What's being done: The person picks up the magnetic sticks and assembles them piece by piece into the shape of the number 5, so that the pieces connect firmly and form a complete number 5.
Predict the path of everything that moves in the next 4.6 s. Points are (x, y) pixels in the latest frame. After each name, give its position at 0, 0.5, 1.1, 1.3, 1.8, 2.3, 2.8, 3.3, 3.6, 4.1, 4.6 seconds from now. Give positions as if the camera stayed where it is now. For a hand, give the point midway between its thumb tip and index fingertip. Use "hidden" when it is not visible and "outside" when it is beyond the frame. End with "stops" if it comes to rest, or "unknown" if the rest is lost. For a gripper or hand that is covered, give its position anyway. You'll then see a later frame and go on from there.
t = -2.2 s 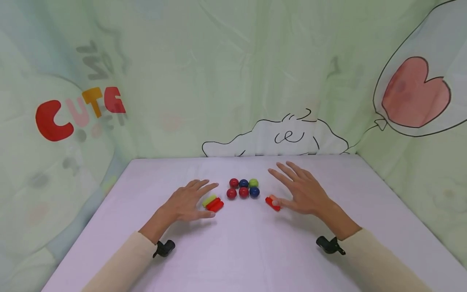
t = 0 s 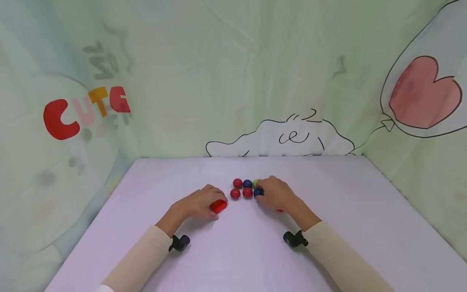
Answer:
red magnetic stick: (220, 208) (221, 207) (220, 211) (220, 212) (221, 214) (222, 215) (224, 210) (233, 210) (239, 210) (244, 210) (249, 210)
blue magnetic ball: (258, 192) (259, 193) (259, 193) (258, 193) (260, 202) (261, 210) stops
left hand: (234, 209) (234, 209) (235, 212) (236, 214) (235, 217) (235, 218) (240, 212) (248, 212) (253, 212) (258, 212) (262, 213)
right hand: (267, 193) (267, 193) (267, 193) (267, 194) (268, 201) (269, 210) stops

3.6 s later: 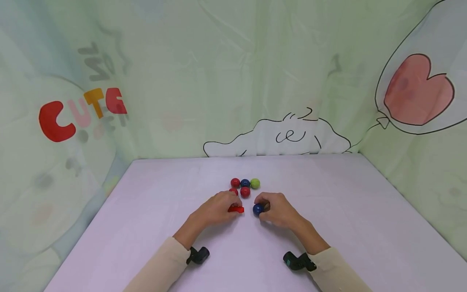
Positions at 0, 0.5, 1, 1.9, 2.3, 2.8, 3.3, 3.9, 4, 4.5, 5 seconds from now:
red magnetic stick: (236, 209) (242, 209) stops
red magnetic ball: (233, 192) (233, 192) (233, 192) (233, 192) (233, 193) (233, 193) (232, 195) (233, 197) (233, 197) (232, 203) (232, 207)
left hand: (251, 211) (256, 211) (260, 212) (254, 200) (249, 194) (247, 194) (248, 195) (249, 199) (249, 200) (248, 204) (246, 207)

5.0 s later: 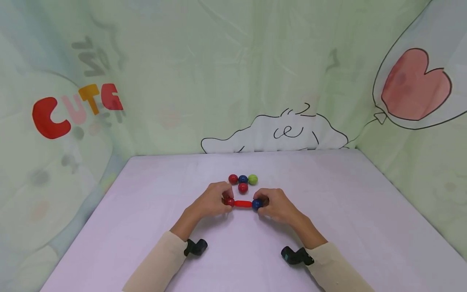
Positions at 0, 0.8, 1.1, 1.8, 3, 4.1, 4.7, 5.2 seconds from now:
left hand: (244, 203) (243, 206) (242, 205) (242, 206) (241, 205) (240, 202) (232, 197) (225, 200)

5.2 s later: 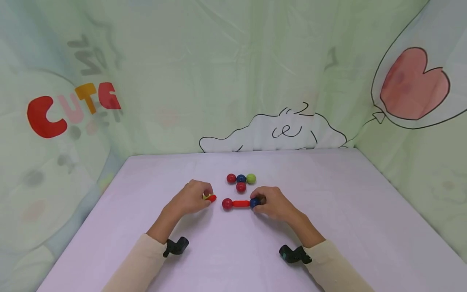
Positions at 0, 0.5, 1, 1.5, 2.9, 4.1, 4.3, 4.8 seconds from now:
red magnetic stick: (212, 199) (213, 200) (213, 207) (218, 214) (228, 214) stops
left hand: (223, 200) (223, 203) (223, 210) (234, 208) (241, 199) stops
right hand: (262, 204) (262, 204) (262, 203) (262, 204) (263, 197) (271, 187) (273, 190) (258, 185)

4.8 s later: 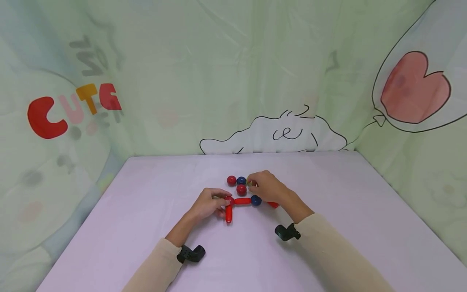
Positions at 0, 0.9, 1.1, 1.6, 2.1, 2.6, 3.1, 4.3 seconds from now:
red magnetic ball: (242, 190) (241, 190) (241, 190) (243, 188) (240, 200) (236, 216) (229, 227) (229, 224)
right hand: (258, 187) (250, 191) (249, 190) (252, 189) (250, 201) (245, 218) (246, 226) (248, 217)

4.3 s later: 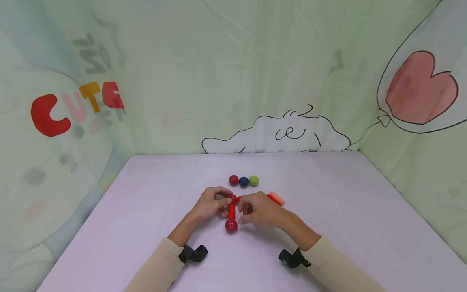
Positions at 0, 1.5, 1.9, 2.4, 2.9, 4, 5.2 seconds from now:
red magnetic stick: (274, 200) (270, 204) (261, 211) (249, 220) stops
right hand: (250, 217) (281, 206) (272, 213) (260, 222) (256, 225) (257, 224) (266, 195)

